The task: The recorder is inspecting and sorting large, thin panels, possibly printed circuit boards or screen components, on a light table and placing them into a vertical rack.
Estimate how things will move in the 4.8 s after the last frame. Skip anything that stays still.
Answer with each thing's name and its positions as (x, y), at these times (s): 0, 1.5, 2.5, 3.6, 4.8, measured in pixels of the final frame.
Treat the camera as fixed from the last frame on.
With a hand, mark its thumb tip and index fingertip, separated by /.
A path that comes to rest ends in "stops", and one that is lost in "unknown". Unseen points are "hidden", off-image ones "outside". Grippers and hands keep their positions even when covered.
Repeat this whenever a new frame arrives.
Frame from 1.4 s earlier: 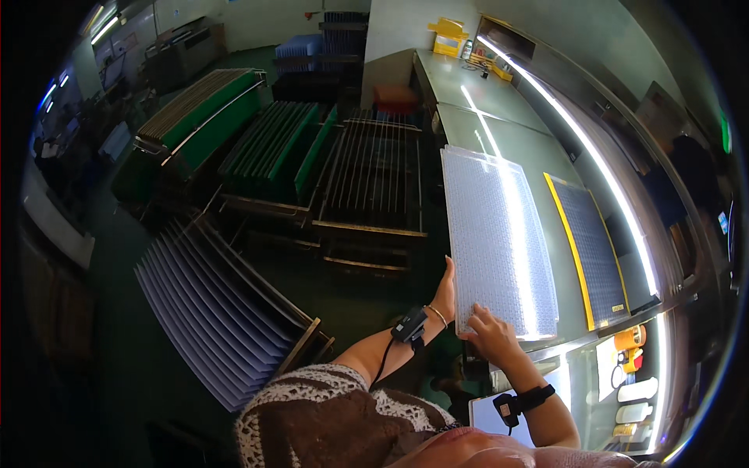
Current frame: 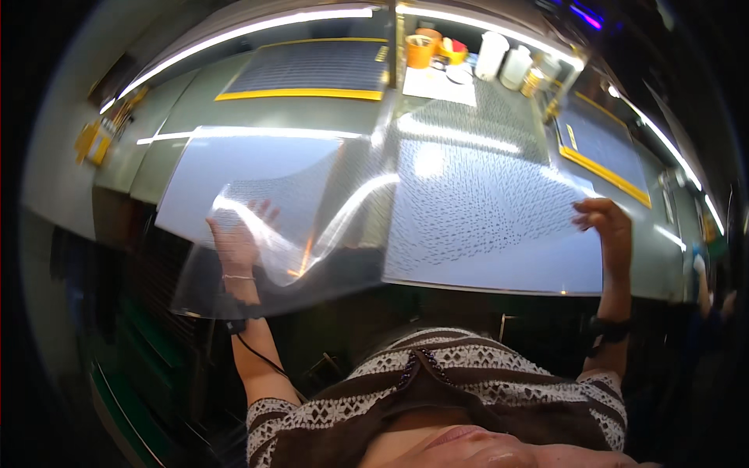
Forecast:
pale blue copper-edged panel: (497, 228) (497, 228) (497, 228) (497, 228) (492, 167)
clear patterned film sheet: (392, 211) (508, 238) (486, 223) (492, 235) hidden
left hand: (211, 216)/(256, 201) (361, 145)/(363, 145) (387, 146)/(377, 133) (386, 157)/(375, 136) (244, 256)/(258, 265)
right hand: (593, 213)/(585, 204) (598, 299)/(599, 305) (601, 310)/(603, 316) (603, 206)/(601, 189) (603, 126)/(599, 111)

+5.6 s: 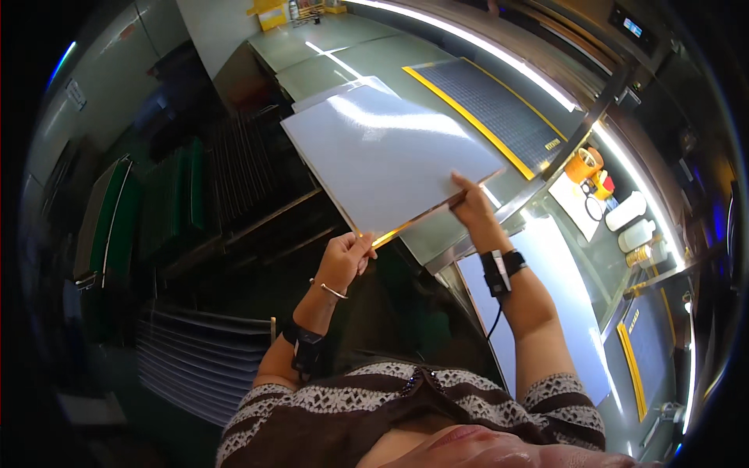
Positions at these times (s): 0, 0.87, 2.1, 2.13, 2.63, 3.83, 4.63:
pale blue copper-edged panel: (386, 158) (376, 173) (387, 172) stops
clear patterned film sheet: hidden (374, 173) (530, 279) (527, 287) (515, 367) (519, 363) (524, 358)
left hand: (370, 235)/(367, 256) (341, 198)/(358, 191) (377, 155)/(402, 176) (397, 158)/(416, 183) (485, 199)/(482, 203) (513, 209)/(511, 205) (515, 218)/(518, 217)
right hand: (457, 167)/(451, 164) (389, 285)/(381, 266) (619, 403)/(633, 393) (600, 411)/(622, 399) outside outside outside

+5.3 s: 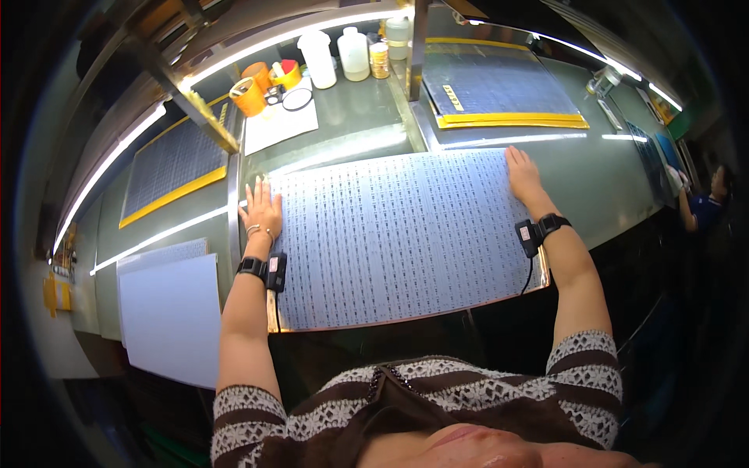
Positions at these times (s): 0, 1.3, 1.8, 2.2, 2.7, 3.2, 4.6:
pale blue copper-edged panel: (170, 318) (170, 318) (187, 302) (175, 316) (204, 437) outside outside
pale blue copper-edged panel: (404, 240) (246, 42) hidden hidden hidden hidden hidden
clear patterned film sheet: (404, 240) (247, 41) hidden hidden hidden hidden hidden
left hand: (278, 197)/(264, 182) (67, 229)/(93, 217) (188, 360)/(204, 365) (181, 345)/(175, 343) outside outside outside
right hand: (514, 167)/(509, 150) (553, 139)/(541, 122) (151, 15)/(152, 17) (194, 195)/(187, 195) (179, 398)/(179, 390) (245, 467)/(242, 466) outside

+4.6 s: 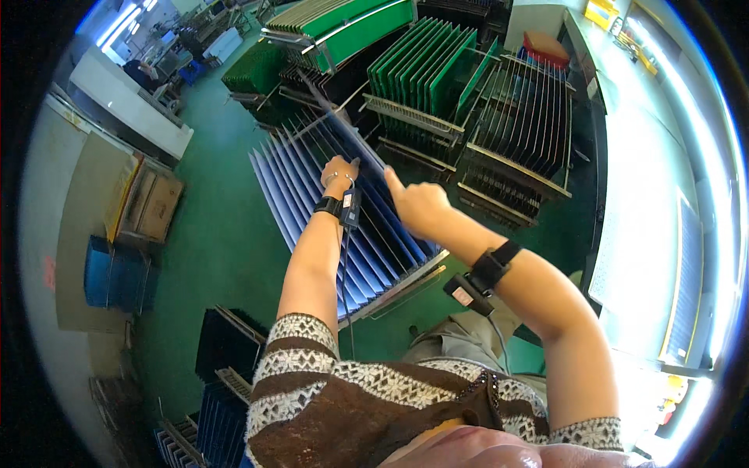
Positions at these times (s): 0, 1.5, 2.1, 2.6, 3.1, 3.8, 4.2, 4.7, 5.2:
pale blue copper-edged panel: (369, 164) (367, 189) (380, 201) (380, 201) hidden hidden hidden hidden hidden
pale blue copper-edged panel: (638, 222) (638, 222) (638, 222) (638, 222) (638, 222) (638, 222) (638, 222) (638, 222) (590, 134)
pale blue copper-edged panel: hidden hidden (357, 202) (424, 79) (592, 253) (586, 260) (614, 349) (618, 297) (632, 260)
clear patterned film sheet: hidden hidden hidden hidden hidden hidden (536, 161) (536, 161) (570, 139)
left hand: (357, 161)/(343, 165) (320, 88)/(308, 115) (317, 107)/(309, 110) unknown
right hand: (407, 203)/(395, 170) (574, 308)/(574, 292) (570, 320)/(569, 306) (557, 211)/(554, 193) (646, 302)/(633, 299) (625, 335)/(614, 326) (548, 362)/(536, 364) (594, 331)/(586, 331) (572, 211)/(576, 192)

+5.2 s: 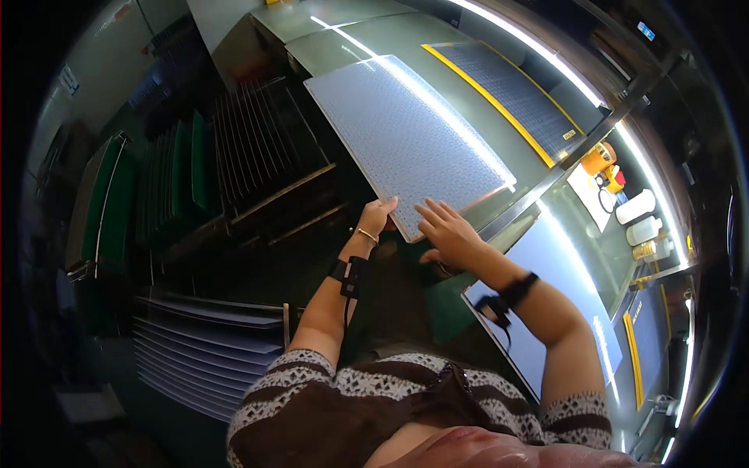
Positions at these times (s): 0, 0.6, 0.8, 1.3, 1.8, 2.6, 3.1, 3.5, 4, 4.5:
pale blue copper-edged panel: (404, 140) (392, 132) (388, 130) (414, 123) stops
clear patterned film sheet: (404, 140) (398, 136) (395, 109) (439, 5) (485, 94) (476, 227) (531, 303) (545, 318) (562, 338) (559, 342)
left hand: (394, 196)/(398, 207) (372, 189)/(396, 211) (355, 182)/(358, 201) (421, 150)/(405, 126) (425, 154)/(411, 133) (355, 102)/(378, 96) (440, 124)/(454, 134) (483, 145)/(483, 141) (521, 133)/(524, 133) (517, 132)/(519, 130)
right hand: (429, 256)/(428, 227) (422, 226)/(418, 214) (451, 161)/(451, 161) (540, 30)/(530, 21) (511, 97)/(508, 98) (660, 318)/(669, 302) (572, 384)/(576, 377) (550, 409)/(548, 407) (554, 417)/(552, 421) (551, 418)/(548, 422)

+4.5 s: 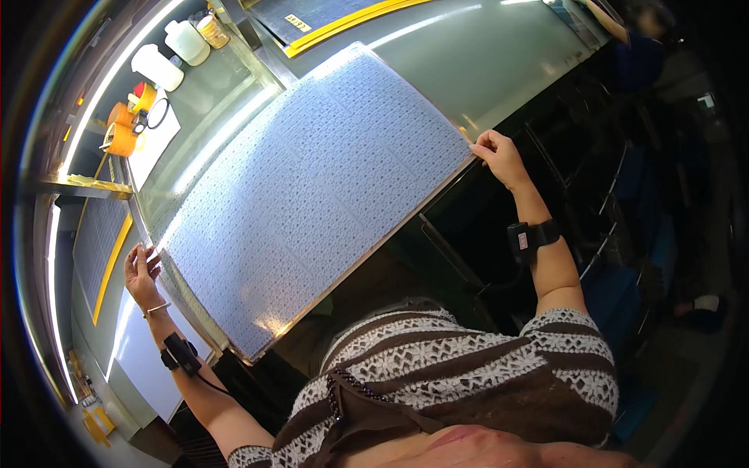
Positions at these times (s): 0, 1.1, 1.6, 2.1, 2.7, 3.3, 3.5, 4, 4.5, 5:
pale blue copper-edged panel: (146, 357) (146, 357) (146, 357) (146, 357) (146, 357) (146, 357) (146, 357) (146, 357) (146, 357) (160, 328)
pale blue copper-edged panel: (316, 199) (316, 199) (316, 199) (316, 199) (316, 199) (316, 199) (316, 199) (316, 199) (255, 246) (306, 163)
clear patterned film sheet: (310, 205) (316, 210) (316, 208) (316, 210) (299, 214) (291, 227) (301, 218) (287, 214) (254, 247) hidden
left hand: (139, 252)/(139, 246) (160, 251)/(157, 246) (154, 253)/(157, 253) (162, 255)/(162, 254) (173, 252)/(163, 247) (177, 259)/(163, 252) (179, 258)/(163, 252) (221, 308)/(192, 305) (230, 347)/(246, 357) (180, 377)/(193, 368)
right hand: (473, 148)/(480, 151) (490, 150)/(496, 150) (482, 153)/(488, 156) (483, 156)/(490, 159) unknown

